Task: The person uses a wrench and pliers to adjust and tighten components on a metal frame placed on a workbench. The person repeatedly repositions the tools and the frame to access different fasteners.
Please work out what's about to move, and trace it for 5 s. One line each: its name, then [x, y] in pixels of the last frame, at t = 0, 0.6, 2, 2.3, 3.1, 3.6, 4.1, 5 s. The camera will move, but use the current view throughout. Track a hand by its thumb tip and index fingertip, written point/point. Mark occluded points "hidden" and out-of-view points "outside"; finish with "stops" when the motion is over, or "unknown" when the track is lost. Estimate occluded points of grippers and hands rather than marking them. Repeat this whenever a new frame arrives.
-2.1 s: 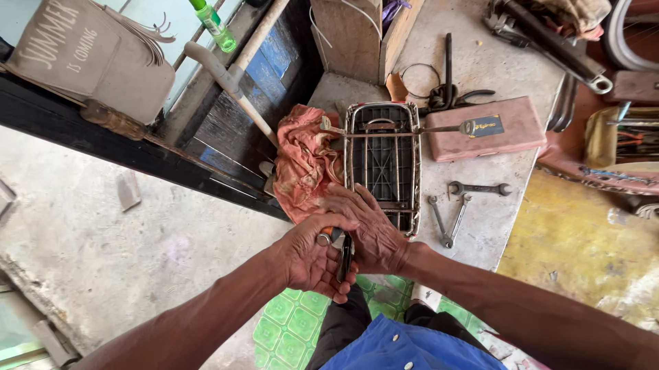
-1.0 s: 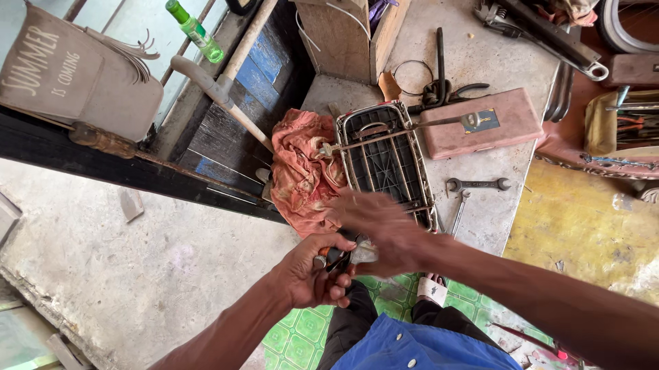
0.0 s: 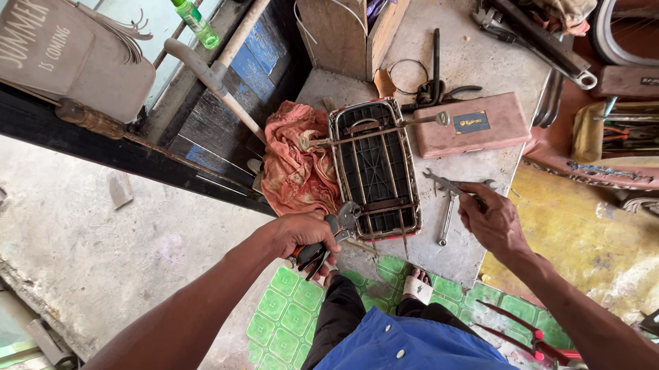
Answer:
metal bicycle rack with black seat base: [375, 171] [365, 169] [236, 165] [188, 163] [115, 155] [82, 174] [101, 205] [113, 200]
locking pliers: [331, 234] [319, 228] [197, 218] [152, 212] [78, 197] [51, 213] [71, 244] [82, 239]
small open-end wrench: [447, 184] [369, 209] [230, 176] [178, 163] [121, 185] [85, 212] [114, 241] [128, 236]
left hand: [337, 248]/[332, 249] [324, 238]/[319, 246] [199, 233]/[200, 237] [150, 227]/[152, 228] [74, 212]/[77, 212] [48, 227]/[53, 230] [67, 262]/[70, 264] [79, 257]/[81, 260]
right hand: [462, 197]/[457, 192] [387, 215]/[377, 204] [237, 165]/[244, 161] [179, 142]/[191, 150] [150, 187]/[154, 187] [111, 218]/[114, 218] [138, 246]/[142, 244] [155, 238]/[158, 237]

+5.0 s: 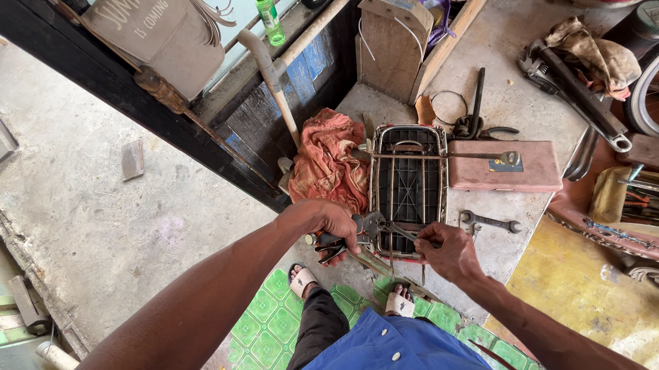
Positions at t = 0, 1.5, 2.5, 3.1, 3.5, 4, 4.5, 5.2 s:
metal bicycle rack with black seat base: [408, 192] [422, 185] [405, 183] [398, 186] [405, 176] [409, 181] [396, 189] [398, 186]
locking pliers: [355, 228] [368, 220] [352, 219] [347, 221] [353, 211] [358, 214] [346, 224] [348, 220]
small open-end wrench: [408, 234] [423, 224] [400, 227] [389, 178] [409, 212] [404, 226] [373, 190] [401, 218]
left hand: [355, 249]/[349, 251] [368, 242]/[361, 244] [353, 238]/[348, 239] [349, 240]/[340, 247] [354, 232]/[348, 232] [359, 235]/[353, 236] [346, 243]/[333, 250] [349, 242]/[343, 244]
right hand: [421, 241]/[420, 241] [437, 228]/[433, 225] [408, 236]/[408, 236] [392, 159]/[400, 167] [426, 215]/[429, 216] [415, 237]/[418, 236] [365, 174]/[372, 175] [415, 224]/[414, 222]

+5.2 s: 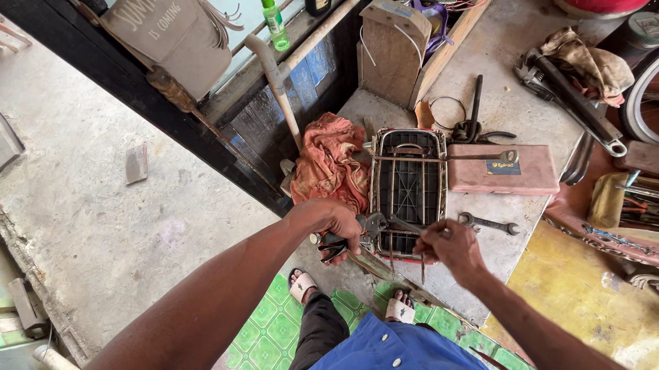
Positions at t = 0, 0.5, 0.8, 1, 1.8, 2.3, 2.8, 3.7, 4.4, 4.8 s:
metal bicycle rack with black seat base: [408, 194] [420, 190] [409, 190] [401, 196] [393, 201] [407, 205] [405, 196] [382, 184] [402, 181] [401, 183]
locking pliers: [356, 228] [368, 225] [356, 225] [351, 229] [343, 236] [355, 241] [353, 232] [336, 219] [353, 216] [352, 217]
small open-end wrench: [411, 227] [418, 234] [408, 231] [394, 207] [398, 231] [411, 247] [405, 240] [366, 187] [405, 222] [401, 229]
left hand: [358, 251]/[351, 254] [368, 246]/[362, 248] [358, 245]/[353, 250] [353, 251]/[343, 257] [344, 254]/[340, 257] [356, 260]/[352, 262] [353, 252]/[348, 256] [336, 234]/[333, 240] [354, 236]/[348, 241] [352, 237]/[348, 240]
right hand: [425, 233]/[424, 231] [432, 244]/[428, 240] [422, 236]/[419, 234] [398, 193]/[403, 194] [418, 234]/[416, 232] [423, 255]/[422, 248] [417, 251]/[415, 250] [357, 169]/[362, 168] [420, 229]/[421, 228] [414, 240]/[415, 239]

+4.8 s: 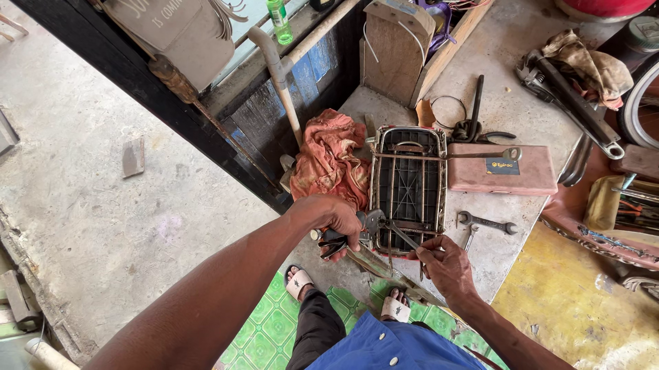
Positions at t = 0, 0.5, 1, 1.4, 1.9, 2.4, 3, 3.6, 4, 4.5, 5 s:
metal bicycle rack with black seat base: [408, 191] [406, 188] [404, 184] [402, 177] [415, 181] [418, 198] [410, 200] [398, 187] [414, 175] [416, 162] [409, 175]
locking pliers: [356, 226] [354, 223] [355, 218] [352, 210] [363, 213] [365, 230] [358, 233] [351, 220] [363, 208] [365, 195] [358, 206]
small open-end wrench: [407, 238] [403, 234] [384, 192] [399, 182] [416, 222] [414, 243] [407, 242] [378, 188] [417, 190] [416, 204] [396, 187]
left hand: [356, 247]/[352, 249] [354, 244]/[347, 249] [356, 241]/[346, 249] [353, 232]/[344, 238] [363, 233]/[356, 235] [364, 253]/[357, 258] [359, 254]/[354, 257] [349, 239]/[347, 242] [362, 226]/[360, 227] [365, 215]/[357, 220] [357, 224]/[356, 224]
right hand: [419, 250]/[421, 250] [413, 241]/[414, 242] [380, 173]/[386, 174] [416, 172]/[414, 176] [430, 230]/[429, 227] [426, 255]/[426, 253] [421, 253]/[421, 254] [371, 164]/[377, 172] [439, 189]/[436, 192] [431, 209]/[427, 209] [399, 168]/[402, 174]

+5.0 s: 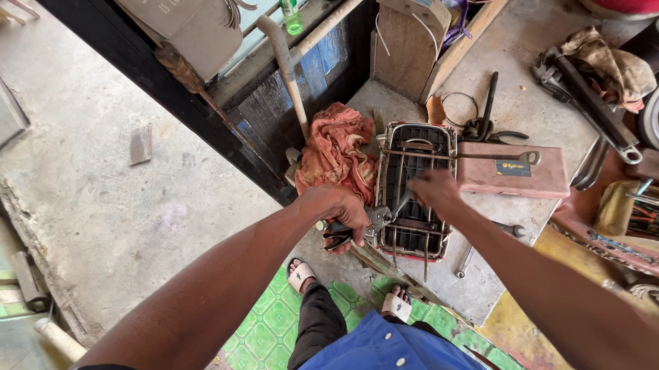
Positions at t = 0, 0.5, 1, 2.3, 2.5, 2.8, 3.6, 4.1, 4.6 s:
metal bicycle rack with black seat base: [417, 191] [411, 197] [417, 196] [405, 196] [409, 191] [414, 186] [411, 188] [406, 186] [400, 184]
locking pliers: [361, 222] [357, 228] [361, 228] [354, 226] [356, 223] [360, 219] [358, 221] [354, 218] [349, 216]
small open-end wrench: [403, 202] [391, 199] [417, 232] [392, 191] [403, 203] [414, 223] [407, 234] [397, 200] [391, 187]
left hand: [360, 241]/[358, 240] [354, 248]/[347, 253] [359, 246]/[356, 245] [351, 246]/[347, 247] [353, 243]/[352, 241] [359, 237]/[359, 233] [356, 241]/[352, 242] [351, 238]/[345, 242] [348, 236]/[345, 237]
right hand: [406, 182]/[409, 188] [385, 172]/[392, 180] [435, 238]/[432, 236] [390, 164]/[392, 165] [416, 184]/[418, 188] [427, 233]/[425, 235] [421, 247]/[418, 247] [405, 183]/[410, 189] [403, 172]/[404, 178]

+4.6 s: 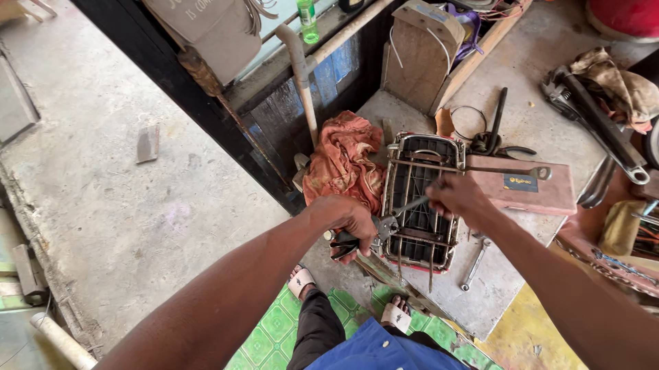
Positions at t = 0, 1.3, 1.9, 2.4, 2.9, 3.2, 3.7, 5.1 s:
metal bicycle rack with black seat base: [423, 202] [428, 208] [422, 202] [440, 208] [422, 213] [418, 212] [417, 210] [412, 215]
locking pliers: [369, 232] [371, 239] [367, 233] [383, 238] [365, 242] [362, 243] [364, 240] [358, 245]
small open-end wrench: [413, 205] [420, 247] [401, 206] [435, 245] [419, 250] [413, 253] [403, 216] [410, 211]
left hand: [368, 254]/[363, 254] [372, 259]/[363, 262] [365, 253]/[359, 255] [379, 260]/[369, 264] [365, 263]/[355, 265] [361, 262]/[353, 265] [365, 264]/[350, 271] [358, 263]/[348, 266]
right hand: [427, 190]/[427, 196] [435, 258]/[436, 255] [398, 180]/[400, 180] [453, 251]/[455, 251] [436, 257]/[432, 260] [426, 258]/[423, 259] [403, 194]/[411, 198] [425, 199]/[425, 204]

